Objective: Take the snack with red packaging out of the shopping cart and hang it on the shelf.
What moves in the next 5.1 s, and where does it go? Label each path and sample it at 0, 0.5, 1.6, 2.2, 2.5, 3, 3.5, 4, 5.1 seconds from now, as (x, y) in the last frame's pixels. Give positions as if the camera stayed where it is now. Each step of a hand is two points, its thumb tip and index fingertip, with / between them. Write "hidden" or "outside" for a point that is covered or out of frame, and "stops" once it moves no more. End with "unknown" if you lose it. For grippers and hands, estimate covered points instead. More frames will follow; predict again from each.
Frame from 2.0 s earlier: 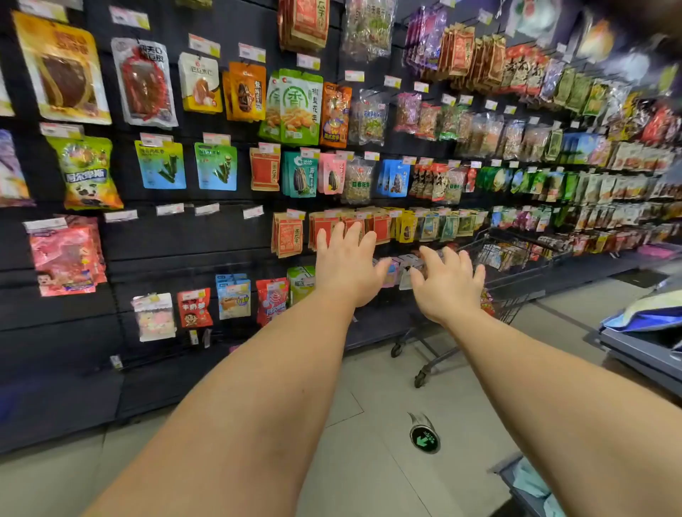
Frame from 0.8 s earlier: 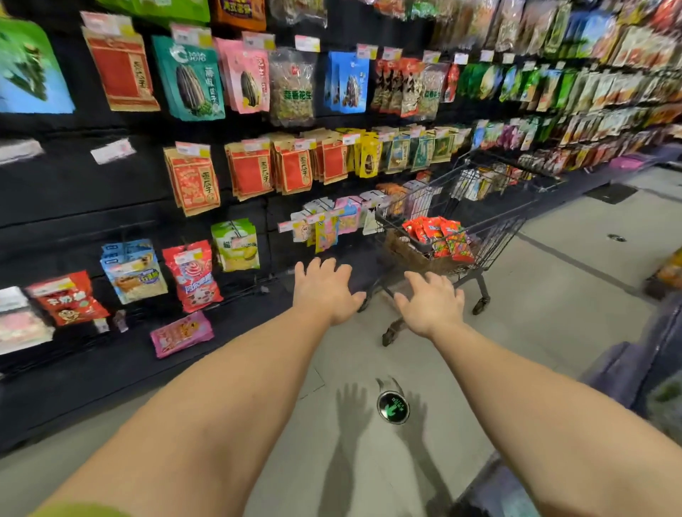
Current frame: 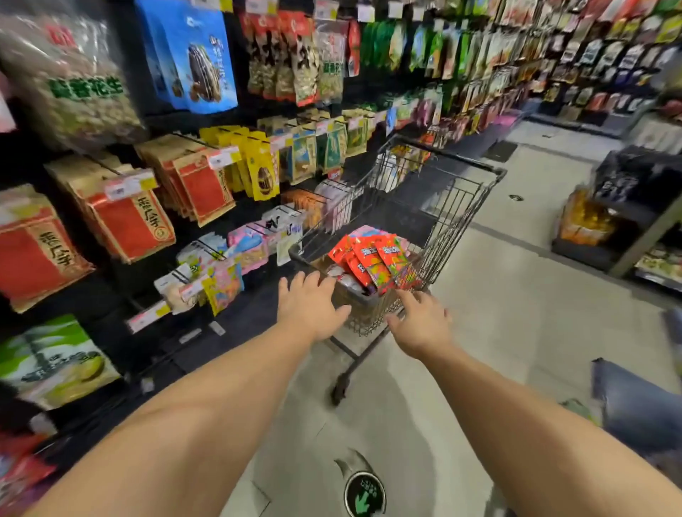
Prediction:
red fruit candy bag: (395, 262) (395, 262) (395, 262) (393, 261) (379, 262) (353, 272) (340, 238) (221, 338) outside
red fruit candy bag: (372, 264) (372, 264) (372, 264) (372, 264) (357, 248) (380, 260) (364, 220) (254, 276) outside
left hand: (349, 303)/(331, 276) (373, 246)/(356, 234) (386, 247)/(366, 246) (402, 254)/(387, 265) (385, 258)/(374, 263) (353, 264)/(348, 273) (337, 231)/(336, 237) (220, 325)/(209, 345) outside
right hand: (388, 313)/(398, 290) (415, 239)/(420, 228) (402, 239)/(400, 230) (402, 263)/(403, 265) (396, 257)/(394, 258) (378, 255)/(383, 253) (365, 215)/(359, 212) (251, 252)/(241, 256) outside

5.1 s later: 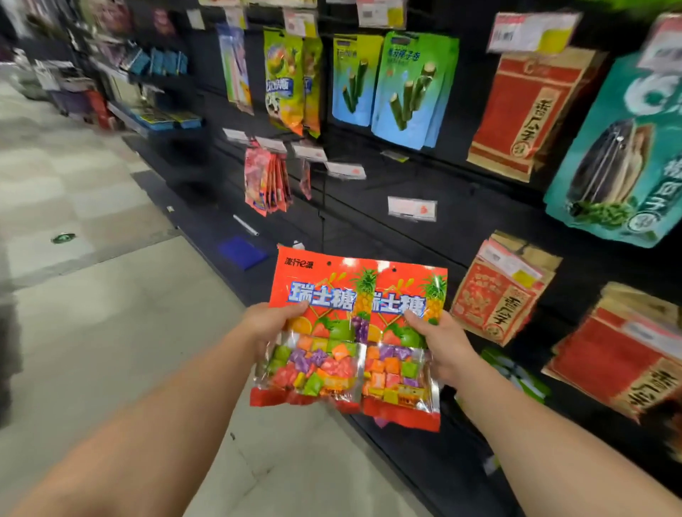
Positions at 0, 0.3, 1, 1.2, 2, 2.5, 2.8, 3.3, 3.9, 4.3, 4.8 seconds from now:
red fruit candy bag: (315, 328) (323, 294) (329, 270) (331, 271) (365, 274) (395, 264) (393, 268) (396, 264) (415, 253) (410, 257) (410, 257)
red fruit candy bag: (405, 341) (391, 316) (391, 266) (397, 263) (381, 205) (381, 205) (381, 205) hidden hidden hidden hidden
left hand: (312, 309)/(307, 315) (321, 278)/(316, 280) (327, 252)/(329, 257) (330, 254)/(331, 260) (359, 259)/(361, 263) (387, 252)/(386, 254) (388, 253)/(384, 258) (389, 251)/(387, 255) (395, 256)/(370, 247) (393, 285)/(384, 260) (496, 433)/(511, 372)
right hand: (401, 314)/(404, 311) (390, 287)/(396, 287) (402, 259)/(409, 260) (407, 260)/(413, 259) (426, 263)/(422, 276) (400, 261)/(417, 274) (401, 267)/(412, 272) (407, 270)/(416, 271) (420, 274)/(441, 273) (417, 291)/(446, 282) (509, 451)/(563, 423)

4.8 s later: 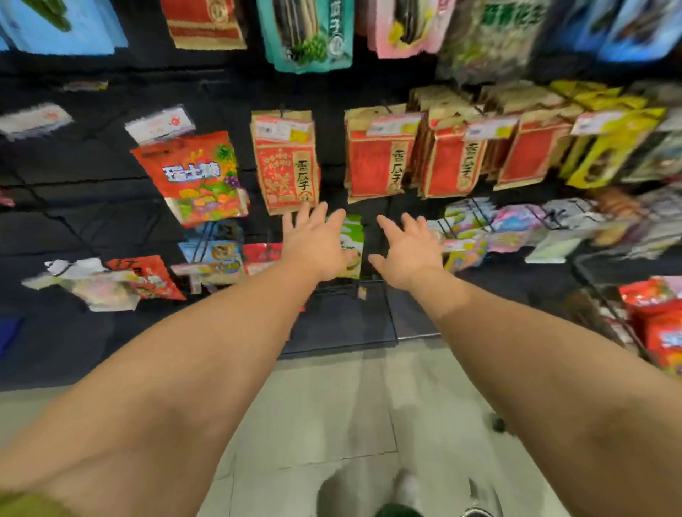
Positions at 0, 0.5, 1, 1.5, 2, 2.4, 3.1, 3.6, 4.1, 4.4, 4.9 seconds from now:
red fruit candy bag: (666, 336) (666, 336) (666, 336) (666, 336) (680, 348) (653, 342) (643, 291) (450, 315) (281, 331) (218, 298) (162, 252)
red fruit candy bag: hidden hidden (677, 311) (677, 311) (677, 311) outside outside (524, 279) (364, 272) (290, 239) (220, 193)
left hand: (357, 247)/(340, 205) outside/(671, 249) outside outside/(655, 288) outside/(634, 332) (664, 334)/(646, 329) (654, 273)/(630, 275) (466, 290)/(438, 298) (268, 310)/(252, 318) (191, 270)/(182, 281) (133, 224)/(129, 230)
right hand: (369, 252)/(382, 212) outside outside outside outside outside outside (517, 244)/(515, 249) (343, 223)/(343, 231) (263, 192)/(267, 202) (210, 161)/(217, 168)

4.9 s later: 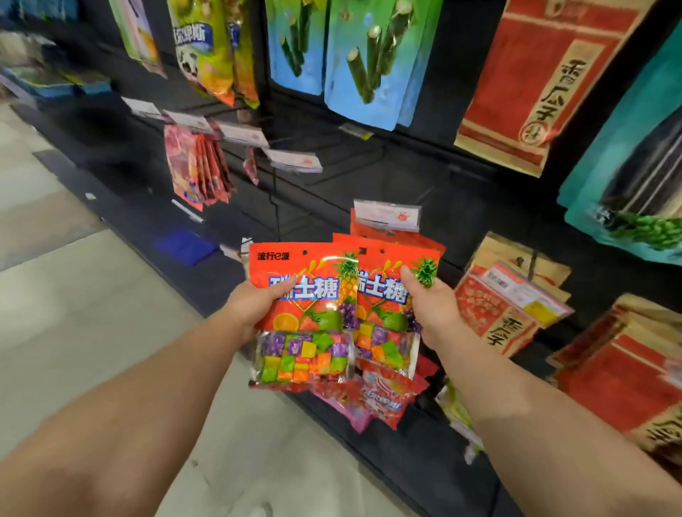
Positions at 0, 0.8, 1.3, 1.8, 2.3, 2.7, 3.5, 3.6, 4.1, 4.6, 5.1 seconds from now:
red fruit candy bag: (303, 316) (303, 290) (303, 297) (318, 297) (362, 294) (373, 289) (391, 268) (393, 263) (386, 254) stops
red fruit candy bag: (390, 305) (375, 281) (377, 280) (389, 262) (420, 229) (420, 229) (420, 229) (420, 229) hidden hidden hidden
left hand: (297, 282)/(291, 283) (301, 256)/(301, 259) (301, 261)/(302, 263) (315, 263)/(317, 262) (362, 265)/(361, 263) (374, 258)/(371, 258) (380, 233)/(365, 247) (372, 249)/(348, 250) (469, 401)/(471, 347) unknown
right hand: (404, 267)/(406, 276) (397, 248)/(398, 258) (406, 249)/(405, 260) (407, 240)/(422, 258) (392, 271)/(393, 274) (405, 262)/(403, 266) (419, 257)/(439, 265) (413, 267)/(442, 273) (488, 419)/(534, 392) unknown

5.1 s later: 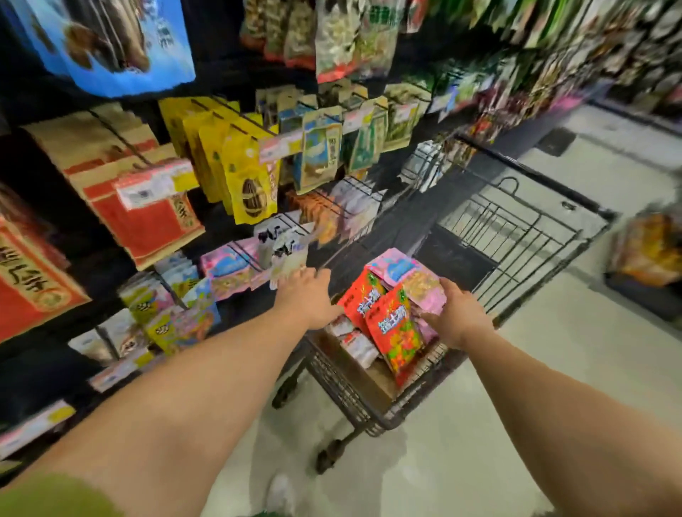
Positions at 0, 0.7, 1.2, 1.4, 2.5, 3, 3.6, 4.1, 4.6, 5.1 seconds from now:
red fruit candy bag: (396, 333) (396, 333) (388, 333) (383, 330) (326, 335) outside hidden hidden hidden hidden
red fruit candy bag: (362, 298) (362, 298) (362, 298) (357, 289) (371, 285) outside hidden hidden hidden hidden
left hand: (346, 305)/(324, 268) (380, 331)/(350, 319) (389, 331)/(365, 335) (385, 313)/(368, 318) (309, 325)/(305, 327) outside unknown
right hand: (419, 312)/(441, 277) (416, 302)/(416, 283) (393, 298)/(400, 306) (387, 289)/(386, 295) (350, 260)/(354, 262) outside unknown

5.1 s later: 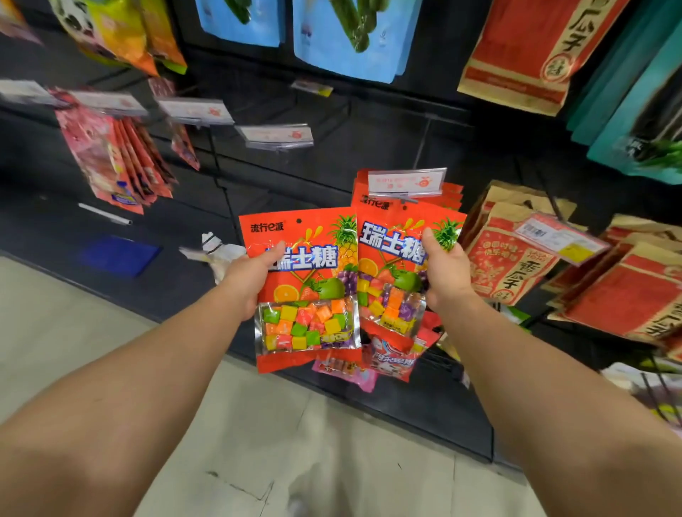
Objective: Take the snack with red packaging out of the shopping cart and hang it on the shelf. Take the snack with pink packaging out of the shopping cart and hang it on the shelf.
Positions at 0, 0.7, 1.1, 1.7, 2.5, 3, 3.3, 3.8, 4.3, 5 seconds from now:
red fruit candy bag: (303, 289) (310, 296) (320, 295) (384, 285) (391, 264) (395, 242) (397, 238) (400, 248) hidden hidden
red fruit candy bag: (401, 269) (403, 264) (408, 246) (456, 190) (456, 190) (456, 190) (456, 190) hidden hidden hidden
left hand: (288, 244)/(285, 250) (293, 252)/(288, 258) (304, 252)/(298, 259) (373, 240)/(365, 247) (383, 213)/(369, 233) (386, 197)/(360, 215) (379, 229)/(336, 228) (510, 337)/(489, 283) outside outside
right hand: (423, 227)/(434, 232) (421, 221)/(426, 230) (422, 212)/(429, 224) (416, 248)/(420, 251) (424, 227)/(446, 230) (428, 218)/(438, 223) (427, 241)/(453, 239) (526, 356)/(552, 313) outside outside

